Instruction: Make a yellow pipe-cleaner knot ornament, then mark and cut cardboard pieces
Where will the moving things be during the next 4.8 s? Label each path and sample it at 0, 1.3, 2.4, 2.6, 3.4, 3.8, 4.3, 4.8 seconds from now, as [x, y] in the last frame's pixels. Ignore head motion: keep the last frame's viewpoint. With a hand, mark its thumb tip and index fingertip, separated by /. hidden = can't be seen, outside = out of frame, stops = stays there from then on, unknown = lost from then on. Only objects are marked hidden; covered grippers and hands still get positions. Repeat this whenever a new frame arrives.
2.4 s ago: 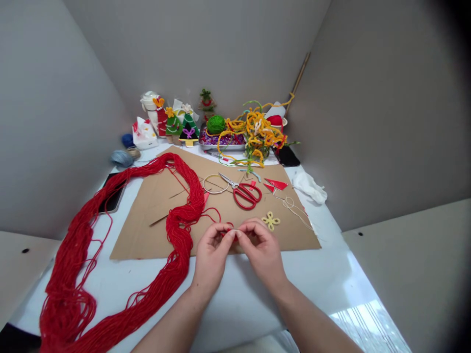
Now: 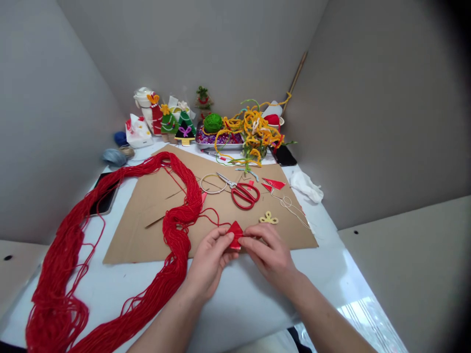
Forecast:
yellow pipe-cleaner knot: [269, 219] [266, 225] [234, 234] [232, 233] [233, 233] [232, 233] [236, 230] [236, 229]
right hand: [250, 245]/[238, 243] [270, 219]/[273, 221] [247, 223]/[249, 222] [249, 222]/[249, 225] [240, 230]/[246, 236] [240, 230]/[245, 238] [244, 228]/[248, 236] [244, 228]/[248, 235]

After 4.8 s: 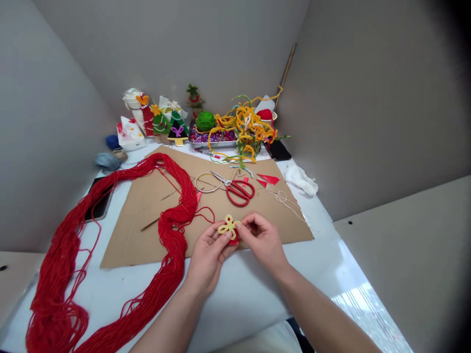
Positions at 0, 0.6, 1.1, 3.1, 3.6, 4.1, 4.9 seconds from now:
small red fabric piece: [233, 238] [232, 237] [233, 241] [234, 229] stops
yellow pipe-cleaner knot: [230, 227] [233, 225] [231, 228] [242, 221] stops
thin cream thread: [286, 200] [286, 200] [286, 200] [328, 102] [342, 87] [284, 230] [260, 216]
left hand: [231, 232]/[228, 226] [231, 232]/[229, 227] [230, 231]/[228, 227] [275, 141]/[270, 149] [153, 151]/[152, 156] [226, 196]/[221, 204] [261, 220]/[257, 225]

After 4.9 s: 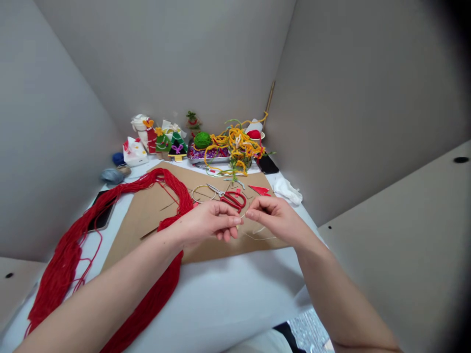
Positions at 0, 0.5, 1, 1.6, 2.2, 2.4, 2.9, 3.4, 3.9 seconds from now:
thin cream thread: [245, 219] [244, 216] [236, 215] [247, 231] [251, 234] [250, 234] [272, 227] [265, 250] [264, 243]
left hand: [245, 221]/[243, 227] [236, 229]/[237, 235] [229, 201]/[233, 204] [246, 241]/[237, 247] [244, 241]/[239, 251] [242, 248]/[241, 253] [247, 349]/outside [230, 225]/[226, 225] [236, 221]/[231, 221]
right hand: [246, 211]/[251, 219] [251, 205]/[257, 213] [237, 221]/[245, 231] [252, 224]/[259, 234] [255, 225]/[263, 236] [256, 221]/[264, 232] [311, 199]/[299, 190] [299, 241]/[284, 231] [259, 222]/[251, 222]

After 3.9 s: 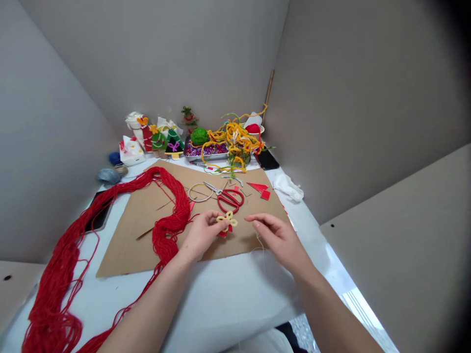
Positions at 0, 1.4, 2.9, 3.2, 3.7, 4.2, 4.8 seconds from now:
small red fabric piece: [225, 230] [209, 241] [209, 244] [211, 244] [211, 245] stops
yellow pipe-cleaner knot: [227, 221] [201, 228] [199, 231] [200, 232] [200, 233] [199, 234] [200, 237]
thin cream thread: [261, 244] hidden [233, 264] [232, 265] [232, 273] stops
left hand: [232, 221]/[227, 221] [214, 231]/[213, 229] [217, 235]/[217, 235] [216, 234]/[218, 234] [218, 234]/[217, 234] [218, 235]/[217, 235] [221, 238]/[220, 237]
right hand: [254, 222]/[246, 222] [226, 221]/[222, 227] [228, 225]/[223, 232] [228, 227]/[224, 233] [231, 228]/[224, 232] [228, 229]/[223, 233] [231, 232]/[229, 238]

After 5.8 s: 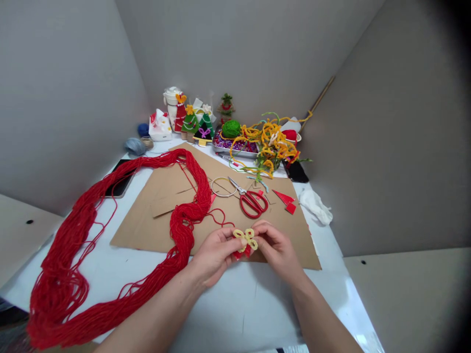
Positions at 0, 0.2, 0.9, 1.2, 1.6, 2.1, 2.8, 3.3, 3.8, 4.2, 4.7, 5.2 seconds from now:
thin cream thread: [255, 284] [256, 284] [256, 286] [258, 288] [257, 288] [258, 289] [257, 289] [256, 287] [256, 286] [277, 281] [284, 287] [283, 287]
right hand: [255, 236]/[253, 240] [256, 235]/[252, 239] [255, 233]/[254, 230] [254, 232]/[253, 237] [252, 231]/[254, 236] [252, 235]/[251, 238] [257, 239]/[256, 245] [256, 236]/[256, 240] [256, 239]/[255, 245] [257, 238]/[249, 234] [250, 235]/[250, 238] [246, 236]/[247, 241]

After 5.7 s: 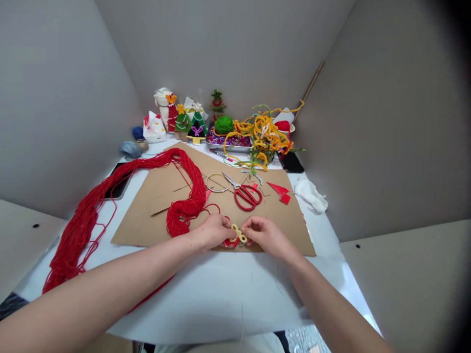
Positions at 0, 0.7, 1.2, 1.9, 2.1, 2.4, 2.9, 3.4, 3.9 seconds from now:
small red fabric piece: [232, 242] [232, 243] [231, 243] [232, 245] [233, 244] [228, 229] [235, 229] [230, 228] [230, 229]
yellow pipe-cleaner knot: [238, 233] [239, 234] [238, 234] [238, 236] [239, 235] [232, 219] [234, 223] [228, 219] [226, 220]
thin cream thread: [276, 271] [278, 275] [275, 274] [277, 276] [278, 277] [276, 266] [246, 269] [242, 270] [244, 276]
left hand: [239, 236]/[235, 236] [239, 236]/[234, 237] [239, 234]/[234, 236] [237, 238]/[232, 235] [238, 237]/[234, 236] [235, 218]/[231, 222] [237, 223]/[233, 222] [232, 222]/[229, 221] [230, 222]/[228, 221]
right hand: [240, 229]/[244, 233] [241, 230]/[242, 233] [239, 231]/[242, 233] [236, 236]/[243, 237] [237, 233]/[240, 235] [246, 220]/[242, 216] [240, 215]/[239, 221] [238, 222]/[232, 224] [235, 222]/[230, 224]

